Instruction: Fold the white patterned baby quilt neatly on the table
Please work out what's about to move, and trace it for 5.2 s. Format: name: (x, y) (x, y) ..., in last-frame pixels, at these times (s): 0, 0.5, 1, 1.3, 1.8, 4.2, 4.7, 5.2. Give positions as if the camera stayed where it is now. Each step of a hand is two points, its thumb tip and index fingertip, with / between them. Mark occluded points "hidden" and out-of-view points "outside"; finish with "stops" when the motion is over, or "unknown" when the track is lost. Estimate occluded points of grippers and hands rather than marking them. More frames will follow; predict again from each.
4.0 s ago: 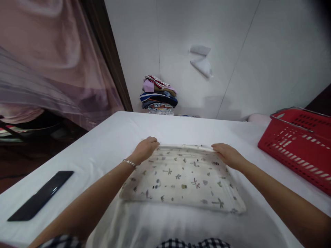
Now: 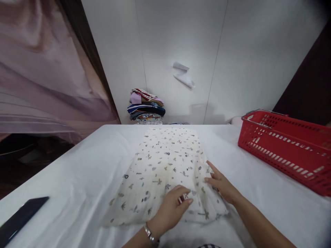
white patterned baby quilt: (165, 176) (164, 177) (162, 175) (162, 176) (161, 175) (163, 188) (148, 120) (176, 148)
left hand: (190, 199)/(192, 194) (198, 195)/(194, 187) (180, 185)/(181, 174) (182, 185)/(182, 171) (187, 187)/(188, 174) unknown
right hand: (205, 176)/(207, 161) (189, 210)/(183, 179) (205, 194)/(197, 180) (206, 184)/(197, 175) (202, 187)/(195, 183) (213, 182)/(201, 175) (220, 101)/(223, 93) (226, 156)/(224, 150)

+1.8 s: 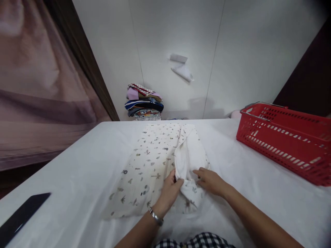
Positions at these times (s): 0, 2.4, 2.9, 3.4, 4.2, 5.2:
white patterned baby quilt: (159, 170) (161, 182) (144, 116) (174, 143) (177, 163) (176, 169)
right hand: (199, 181)/(193, 176) (209, 176)/(198, 169) (217, 94)/(221, 86) (223, 150)/(222, 144) (233, 178)/(231, 169) (228, 162)/(227, 161)

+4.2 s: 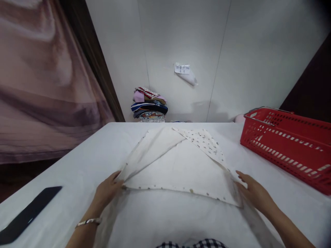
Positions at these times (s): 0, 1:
left hand: (123, 180)/(122, 174) (120, 171)/(119, 172)
right hand: (236, 182)/(235, 173) (232, 166)/(231, 165)

